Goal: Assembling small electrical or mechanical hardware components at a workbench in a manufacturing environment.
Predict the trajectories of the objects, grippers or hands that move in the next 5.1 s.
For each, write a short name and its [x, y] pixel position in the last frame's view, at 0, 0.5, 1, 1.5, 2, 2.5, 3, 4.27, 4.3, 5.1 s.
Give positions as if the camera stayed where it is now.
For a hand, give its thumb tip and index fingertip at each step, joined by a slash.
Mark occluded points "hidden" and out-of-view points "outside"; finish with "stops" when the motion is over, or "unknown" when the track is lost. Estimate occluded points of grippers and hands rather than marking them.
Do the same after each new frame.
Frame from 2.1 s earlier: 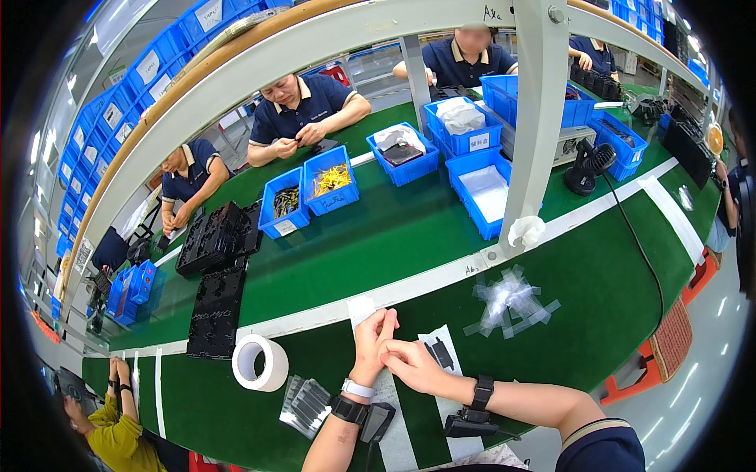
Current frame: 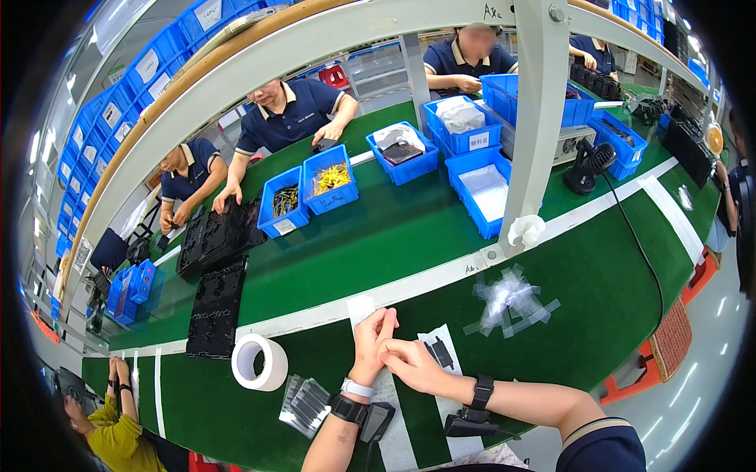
right hand: [381, 356]/[383, 361] [382, 356]/[383, 361] [382, 356]/[383, 361] [382, 355]/[386, 362] [380, 366]/[382, 369] [382, 392]/[383, 390] [523, 345]/[537, 344] outside outside [494, 356]/[487, 344]

